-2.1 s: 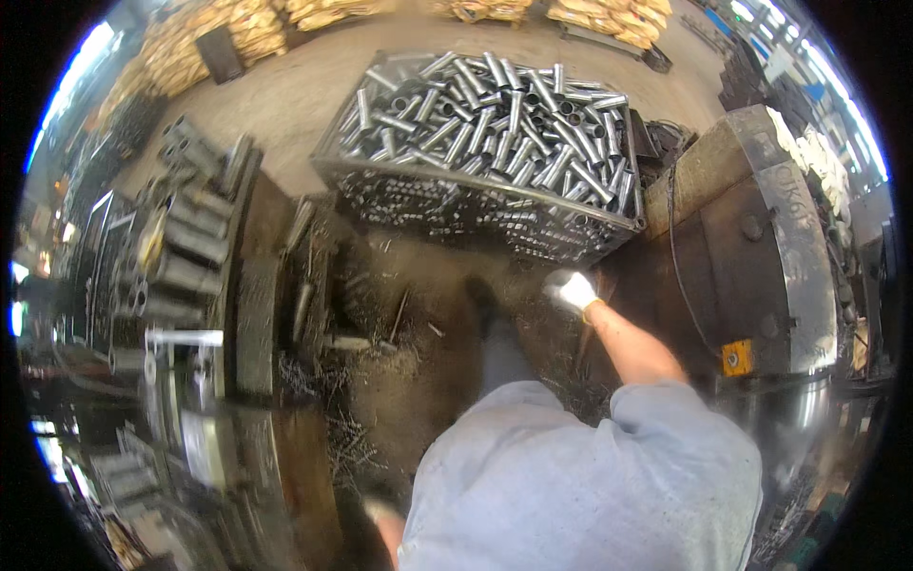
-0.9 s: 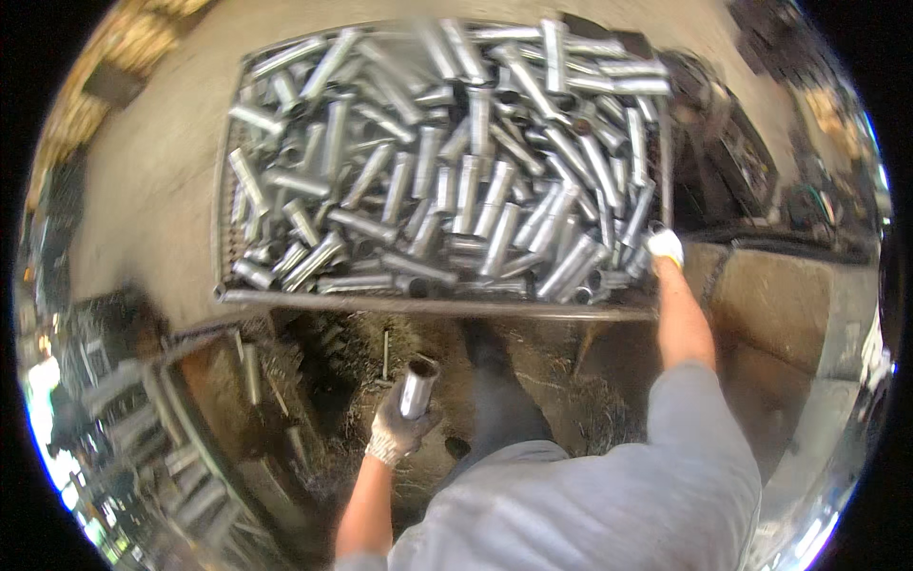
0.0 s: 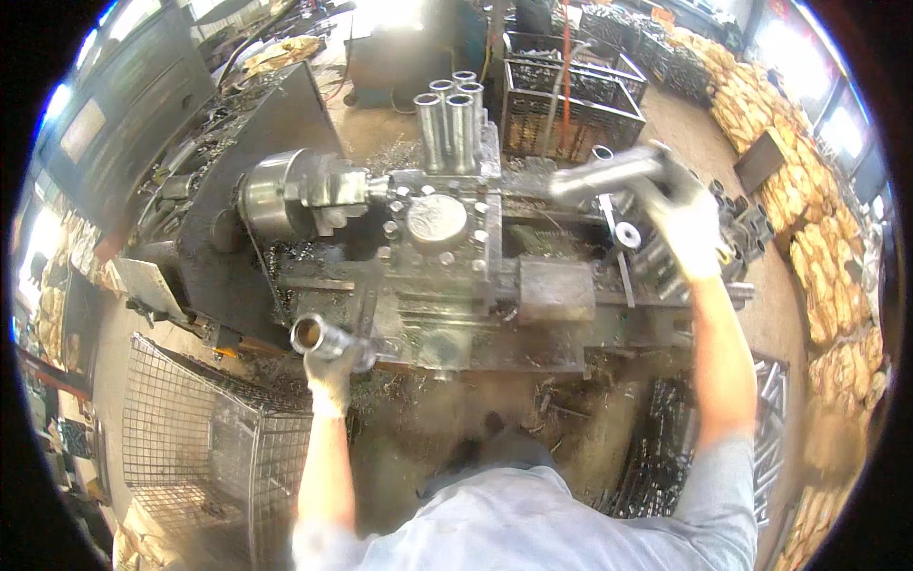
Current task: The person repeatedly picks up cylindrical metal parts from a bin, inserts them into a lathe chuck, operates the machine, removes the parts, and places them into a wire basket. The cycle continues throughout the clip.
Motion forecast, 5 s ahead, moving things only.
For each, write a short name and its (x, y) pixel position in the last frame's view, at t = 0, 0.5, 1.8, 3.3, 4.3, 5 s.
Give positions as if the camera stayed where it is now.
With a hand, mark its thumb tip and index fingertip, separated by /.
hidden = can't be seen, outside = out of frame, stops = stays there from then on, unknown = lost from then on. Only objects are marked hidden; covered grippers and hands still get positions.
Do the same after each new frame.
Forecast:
flared steel tube: (328, 341) (367, 296) (363, 295) (367, 283) (291, 259) (380, 205)
flared steel tube: (606, 174) (489, 136) hidden (479, 137) stops
flared steel tube: (377, 186) (377, 186) (443, 76) (421, 344) stops
steel split sleeve half: hidden hidden (479, 108) hidden (337, 252) hidden
left hand: (355, 348)/(349, 339) (399, 331)/(384, 302) (291, 191)/(283, 154) (384, 306)/(360, 267) (317, 269)/(345, 262) (229, 388)/(247, 389)
right hand: (639, 178)/(649, 167) (487, 126)/(490, 111) (467, 130)/(489, 85) (430, 401)/(437, 383) (349, 285)/(332, 212) (391, 226)/(404, 211)

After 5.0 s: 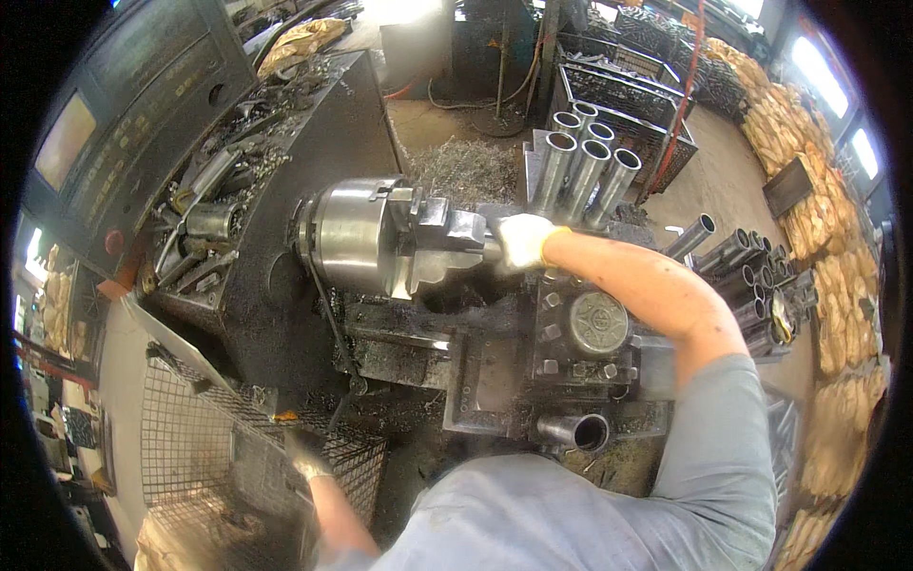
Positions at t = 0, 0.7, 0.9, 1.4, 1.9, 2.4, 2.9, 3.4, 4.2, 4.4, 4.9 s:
flared steel tube: (573, 431) (573, 431) (573, 431) (573, 431) (572, 426) outside outside outside hidden hidden hidden
left hand: (278, 427)/(300, 427) (257, 414)/(247, 414) (194, 323)/(180, 311) (164, 207)/(146, 171) (424, 506)/(418, 503) outside outside outside unknown
right hand: (501, 272)/(510, 252) (647, 268)/(648, 241) (676, 373)/(682, 353) (630, 456)/(638, 434) (569, 427)/(582, 386) outside outside outside unknown

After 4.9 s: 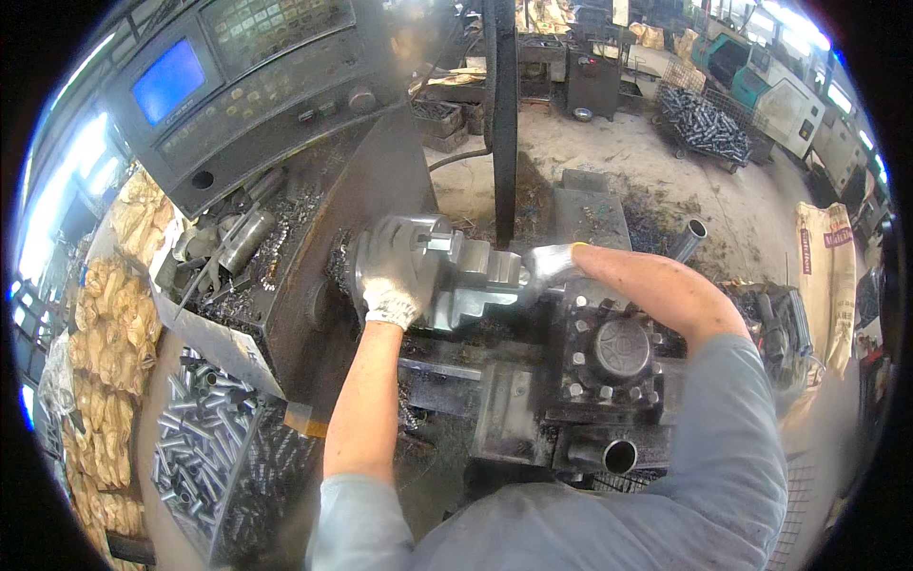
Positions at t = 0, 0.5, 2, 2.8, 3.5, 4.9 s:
flared steel tube: (605, 455) (605, 455) (609, 452) (486, 422) (543, 276) (524, 295)
flared steel tube: (524, 274) (703, 188) hidden hidden hidden hidden
steel split sleeve half: hidden (694, 223) (455, 454) (494, 421) hidden hidden
left hand: (425, 255)/(412, 224) (422, 254)/(408, 223) (439, 412)/(468, 429) (444, 395)/(488, 386) (391, 455)/(390, 455) (269, 381)/(253, 356)
right hand: (530, 300)/(543, 289) (669, 240)/(692, 213) (588, 462)/(610, 437) (473, 448)/(502, 418) (576, 287)/(565, 262) (609, 287)/(619, 283)

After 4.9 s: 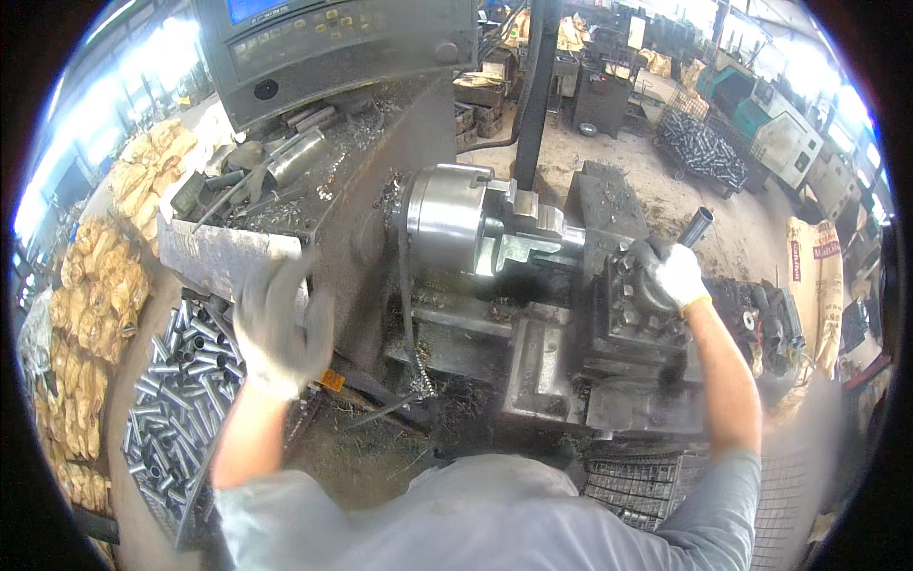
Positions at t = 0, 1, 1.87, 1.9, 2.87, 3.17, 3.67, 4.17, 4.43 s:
left hand: (314, 287)/(307, 250) (492, 238)/(473, 202) outside outside outside outside outside unknown
right hand: (639, 247)/(644, 248) (643, 232)/(645, 224) (630, 164)/(625, 147) (616, 171)/(612, 150) unknown

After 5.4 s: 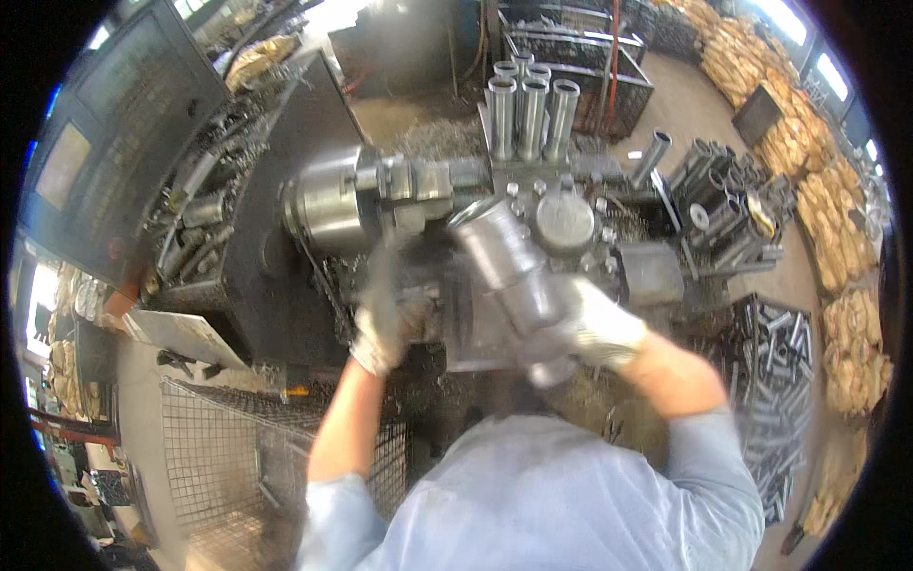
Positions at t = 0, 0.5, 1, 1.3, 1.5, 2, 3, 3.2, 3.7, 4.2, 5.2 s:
flared steel tube: (502, 264) (476, 334) (575, 330) (570, 327) (570, 327) (570, 327) (570, 327) (570, 327) (570, 327) (570, 327) (573, 337)
flared steel tube: (559, 118) (559, 118) (559, 118) (559, 118) (559, 121) (386, 304) (485, 158) (482, 183) (474, 190) stops
steel split sleeve half: (525, 300) (464, 358) (434, 353) (435, 344) (413, 353) (383, 322) hidden hidden hidden hidden hidden
left hand: (421, 268)/(395, 237) (453, 329)/(461, 324) (397, 320)/(443, 316) (388, 323)/(432, 303) (377, 340)/(406, 312) (401, 297)/(382, 276) (366, 337)/(381, 321) (359, 391)/(365, 379) (281, 416)/(298, 419) (253, 393)/(235, 393) (466, 470)/(458, 463)
right hand: (515, 340)/(504, 306) (484, 390)/(491, 372) (557, 354)/(563, 333) (605, 156)/(602, 134) (555, 107)/(566, 99) (442, 319)/(438, 273) (527, 164)/(510, 132) (516, 188)/(506, 163) (497, 212)/(484, 193) (624, 182)/(620, 166) (586, 353)/(596, 300)

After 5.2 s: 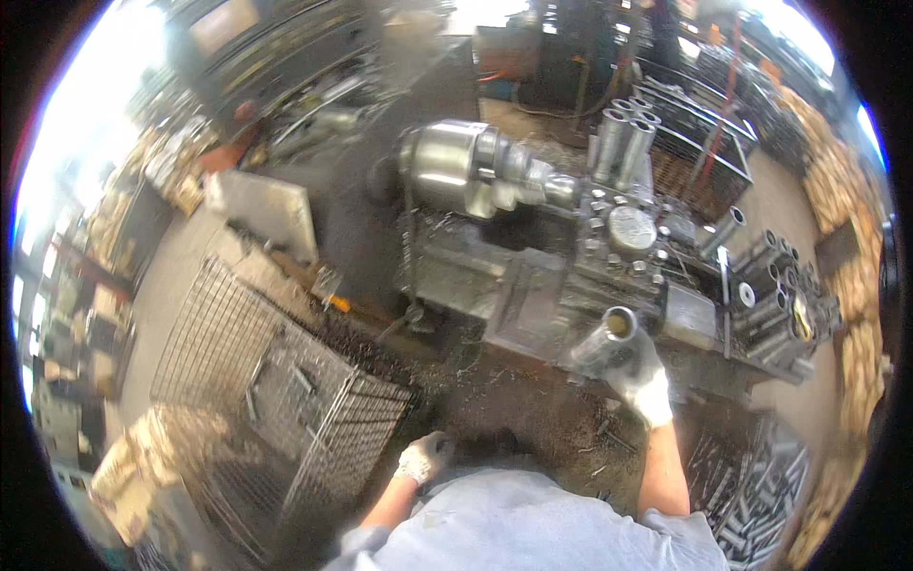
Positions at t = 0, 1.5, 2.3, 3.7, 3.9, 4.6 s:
flared steel tube: (605, 337) outside stops
left hand: (451, 444)/(447, 436) outside outside unknown
right hand: (608, 372)/(634, 330) outside outside outside outside outside

